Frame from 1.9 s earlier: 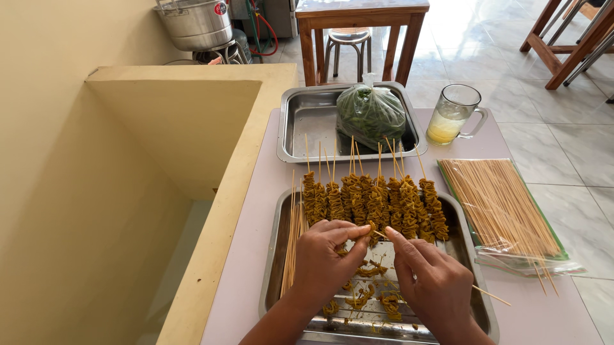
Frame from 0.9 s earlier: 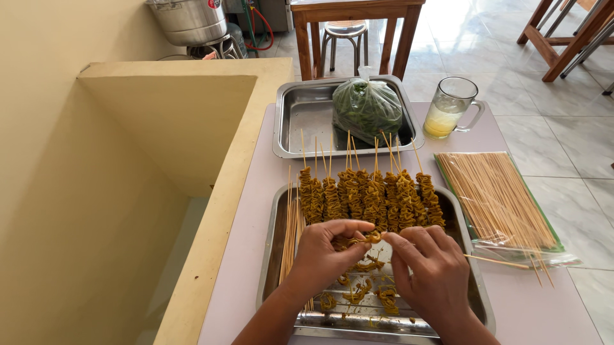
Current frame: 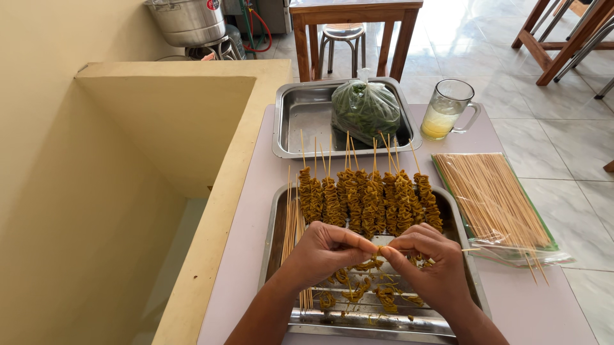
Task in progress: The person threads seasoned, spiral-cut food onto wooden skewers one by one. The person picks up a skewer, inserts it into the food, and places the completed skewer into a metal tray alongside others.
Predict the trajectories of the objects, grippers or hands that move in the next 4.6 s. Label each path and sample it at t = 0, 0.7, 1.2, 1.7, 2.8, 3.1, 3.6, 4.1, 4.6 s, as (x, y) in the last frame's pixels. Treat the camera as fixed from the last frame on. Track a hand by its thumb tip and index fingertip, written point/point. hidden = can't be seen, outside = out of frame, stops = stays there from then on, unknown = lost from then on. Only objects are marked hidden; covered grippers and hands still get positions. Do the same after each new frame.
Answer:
wooden skewer: (411, 250) (399, 255) (403, 252) (429, 250) (441, 252) (440, 251) (452, 254) (441, 253) (434, 251)
left hand: (366, 255)/(372, 247) (375, 262)/(379, 234) (368, 255)/(379, 225) (358, 251)/(364, 217) (357, 251)/(370, 227) (356, 250)/(368, 227) (359, 250)/(369, 227) (367, 254)/(380, 241) (366, 254)/(374, 232)

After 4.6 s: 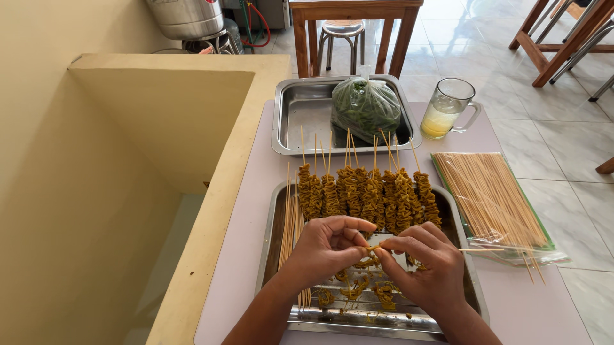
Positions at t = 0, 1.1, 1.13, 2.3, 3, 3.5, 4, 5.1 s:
wooden skewer: (433, 249) (399, 250) (401, 250) (445, 250) (439, 250) (438, 250) (428, 249) (404, 251)
left hand: (364, 252)/(372, 229) (369, 259)/(380, 244) (368, 259)/(379, 241) (361, 259)/(372, 238) (364, 249)/(376, 224) (361, 258)/(368, 218) (368, 255)/(371, 246) (371, 262)/(379, 231)

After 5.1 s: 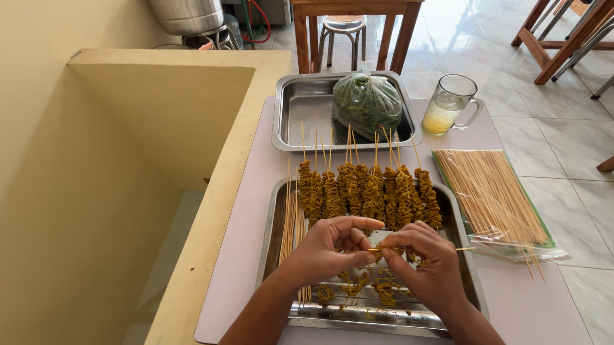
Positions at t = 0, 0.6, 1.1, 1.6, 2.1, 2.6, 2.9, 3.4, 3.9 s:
wooden skewer: (405, 249) (441, 247) (456, 253) (441, 248) (439, 249) (431, 248) (431, 249) (399, 252) (403, 252)
left hand: (372, 260)/(380, 229) (356, 248)/(367, 218) (364, 252)/(372, 228) (367, 251)/(373, 221) (368, 258)/(373, 217) (369, 245)/(371, 220) (370, 246)/(370, 230) (369, 244)/(359, 235) (371, 251)/(370, 235)

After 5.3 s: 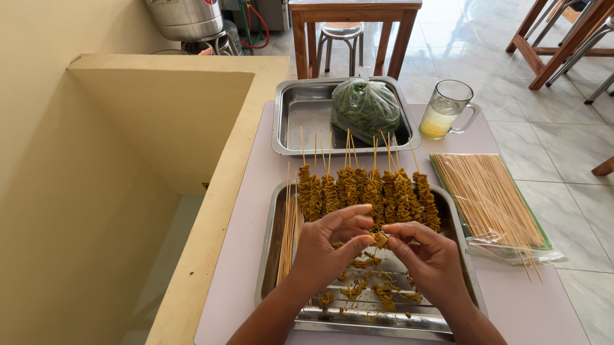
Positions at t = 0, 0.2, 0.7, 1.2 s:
wooden skewer: (389, 237) (384, 232) (376, 234) (372, 234)
yellow seasoned food strip: (380, 241) (377, 238) (367, 231) (365, 230)
left hand: (373, 240)/(368, 206) (367, 238)/(365, 210) (358, 230)/(341, 190) (357, 228)/(343, 189)

